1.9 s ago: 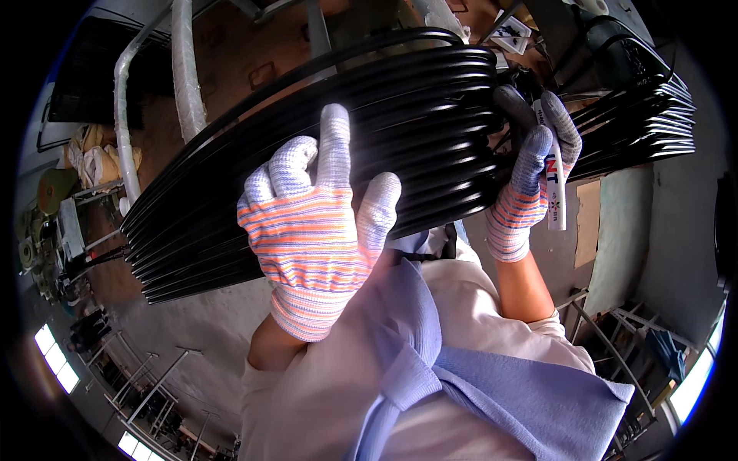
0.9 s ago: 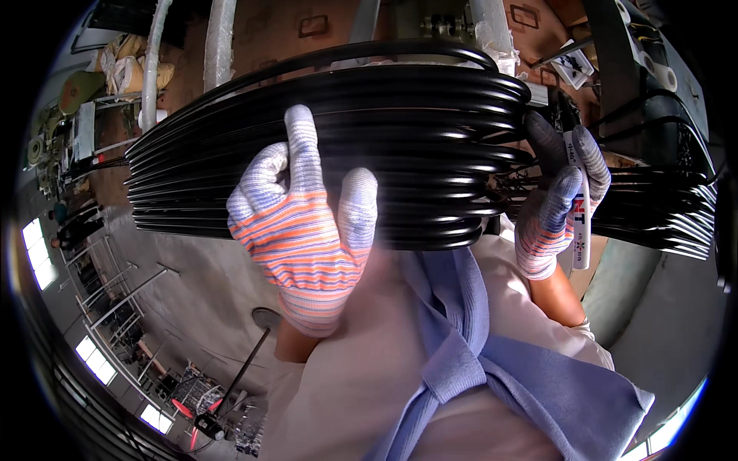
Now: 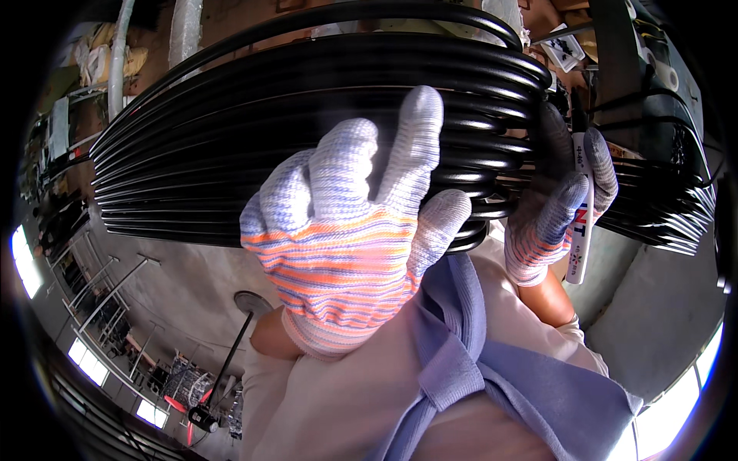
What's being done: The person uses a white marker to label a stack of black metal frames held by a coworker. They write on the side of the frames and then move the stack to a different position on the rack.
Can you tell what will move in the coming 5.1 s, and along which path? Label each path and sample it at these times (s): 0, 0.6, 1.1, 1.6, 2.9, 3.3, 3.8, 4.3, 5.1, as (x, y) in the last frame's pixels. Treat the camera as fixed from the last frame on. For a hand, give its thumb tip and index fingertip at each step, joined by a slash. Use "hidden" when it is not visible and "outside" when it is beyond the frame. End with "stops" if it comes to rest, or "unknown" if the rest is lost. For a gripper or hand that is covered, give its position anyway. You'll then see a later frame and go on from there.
white paint marker: (582, 196) (581, 191) (577, 210) (563, 265) (520, 279) (532, 277) (550, 275) (529, 279) (547, 276)
left hand: (457, 196)/(420, 101) (459, 237)/(445, 174) (428, 230)/(424, 178) (474, 214)/(488, 150) (434, 202)/(406, 120) (447, 206)/(429, 125) (426, 200)/(416, 128) (446, 208)/(420, 126) (442, 203)/(427, 126)
right hand: (581, 189)/(591, 130) (582, 183)/(582, 142) (576, 198)/(580, 160) (509, 251)/(521, 213) (458, 231)/(474, 200) (462, 228)/(483, 198) (471, 232)/(503, 202) (468, 228)/(485, 200) (473, 231)/(500, 208)

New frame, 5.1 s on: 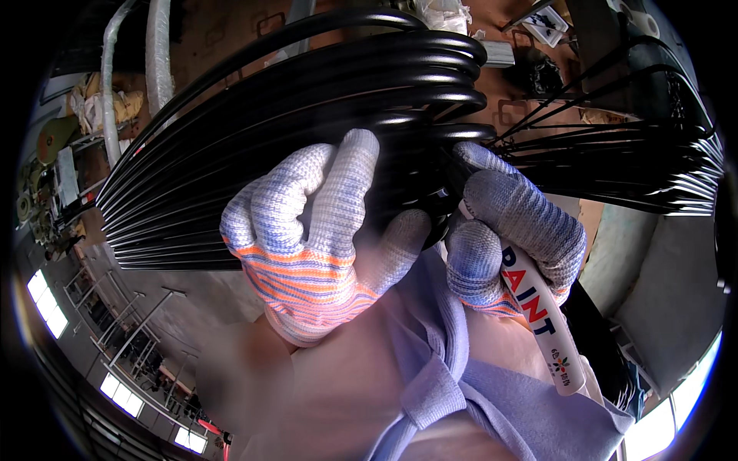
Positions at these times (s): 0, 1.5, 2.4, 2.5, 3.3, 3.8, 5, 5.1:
white paint marker: (515, 274) (512, 272) (528, 157) (532, 158) (632, 217) (612, 243) (501, 282) (507, 282)
left hand: (398, 210)/(357, 137) (399, 202)/(354, 131) (419, 214)/(372, 110) (417, 214)/(372, 112) (313, 197)/(293, 185) (171, 441)/(129, 423) (332, 255)/(323, 233) (343, 258)/(336, 235)
right hand: (427, 234)/(443, 207) (423, 229)/(423, 185) (429, 174)/(418, 120) (429, 166)/(419, 113) (633, 185)/(624, 162) (596, 200)/(590, 158) (469, 277)/(452, 240) (473, 278)/(457, 241)

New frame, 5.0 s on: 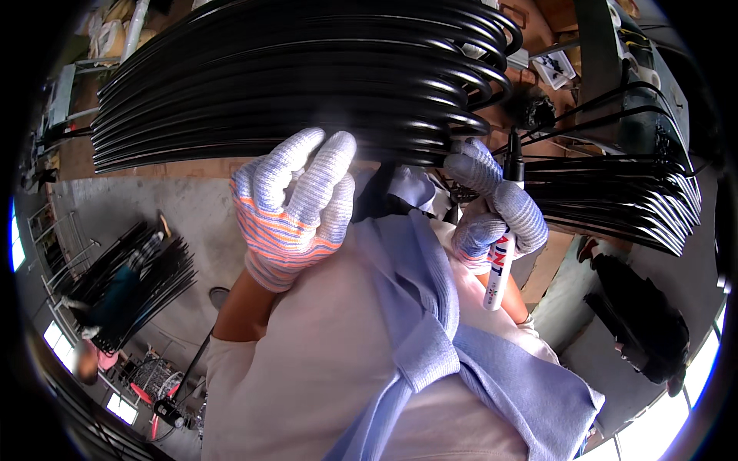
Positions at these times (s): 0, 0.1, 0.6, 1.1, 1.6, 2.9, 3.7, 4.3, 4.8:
white paint marker: (506, 225) (511, 226) (514, 236) (534, 233) (488, 154) (471, 158) (483, 158) (491, 213) (482, 279)
black metal tube frame: (288, 153) (292, 165) (296, 182) (294, 190) (301, 215) (290, 222) (288, 217) (282, 209) (271, 194)
left hand: (339, 174)/(347, 139) (349, 181)/(355, 149) (353, 187)/(368, 169) (362, 196)/(366, 176) (371, 216)/(370, 194) (380, 236)/(364, 215) (375, 226)/(369, 206) (363, 221)/(363, 208) (366, 217)/(360, 184)
right hand: (475, 218)/(465, 178) (479, 219)/(469, 179) (504, 236)/(500, 189) (540, 244)/(531, 184) (463, 148)/(431, 127) (421, 186)/(419, 152) (410, 198)/(419, 167) (390, 228)/(408, 192) (379, 260)/(380, 245)

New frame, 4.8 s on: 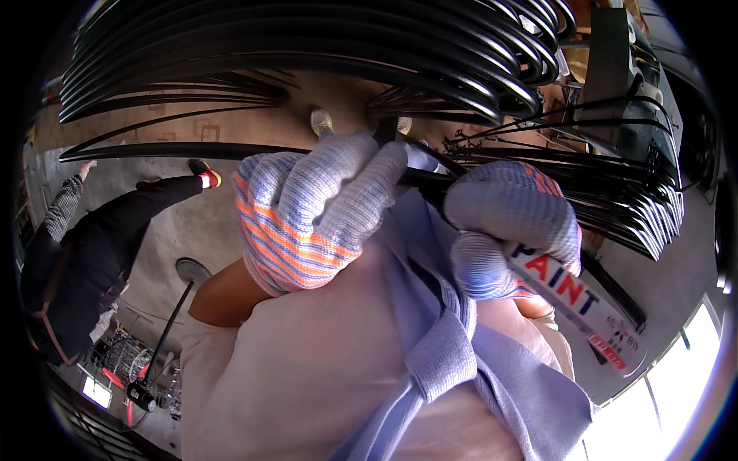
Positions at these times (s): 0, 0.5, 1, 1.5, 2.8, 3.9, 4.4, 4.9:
white paint marker: (536, 271) (505, 297) (538, 275) (603, 158) (572, 255) (572, 121) outside (180, 34)
black metal tube frame: (271, 153) (278, 154) (279, 160) (292, 157) (275, 160) (218, 129) (103, 89) (71, 121)
left hand: (384, 189)/(388, 149) (365, 180)/(394, 147) (369, 183)/(394, 152) (367, 171)/(397, 152) (387, 183)/(389, 156) (368, 168)/(386, 130) (158, 82)/(155, 48) (93, 129)/(82, 103)
right hand: (419, 244)/(417, 225) (422, 223)/(424, 216) (430, 218)/(417, 188) (640, 175)/(617, 140) (532, 241)/(536, 179) (580, 120)/(566, 103) outside (190, 20)/(172, 25)

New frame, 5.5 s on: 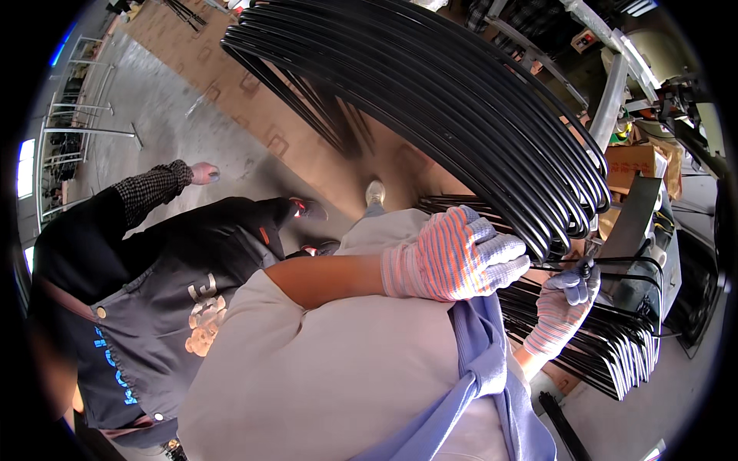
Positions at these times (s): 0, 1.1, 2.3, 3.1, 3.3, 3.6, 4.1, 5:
white paint marker: (588, 267) (608, 264) (627, 290) (634, 287) (636, 288) (640, 296) (638, 302) (636, 303)
black metal tube frame: (398, 129) (425, 111) (518, 167) stops
left hand: (495, 275)/(526, 262) (532, 255)/(556, 243) (471, 84)/(500, 47) (514, 149)/(550, 115) (519, 156)/(556, 126) (534, 171)/(571, 144) (535, 176)/(558, 150) (532, 186)/(558, 153)
right hand: (597, 270)/(590, 259) (620, 261)/(614, 253) (637, 287)/(633, 282) (643, 289)/(637, 280) (645, 292)/(640, 284) (650, 295)/(645, 287) (646, 304)/(642, 294) (643, 305)/(639, 297)

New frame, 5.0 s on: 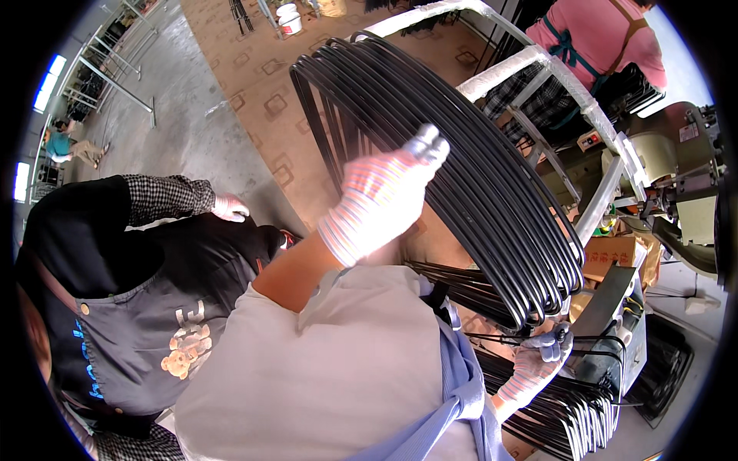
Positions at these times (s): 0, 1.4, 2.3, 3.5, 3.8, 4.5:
white paint marker: (560, 334) (566, 352) (537, 289) (432, 82) (436, 86) (430, 95)
left hand: (403, 175)/(432, 149) (390, 84)/(400, 67) (353, 69)/(397, 65) (402, 116)/(416, 99) (414, 116)/(430, 97) (405, 115)/(423, 102)
right hand: (571, 337)/(565, 327) (575, 352)/(569, 343) (551, 281)/(542, 256) (402, 88)/(426, 83) (402, 90)/(427, 86) (400, 96)/(426, 91)

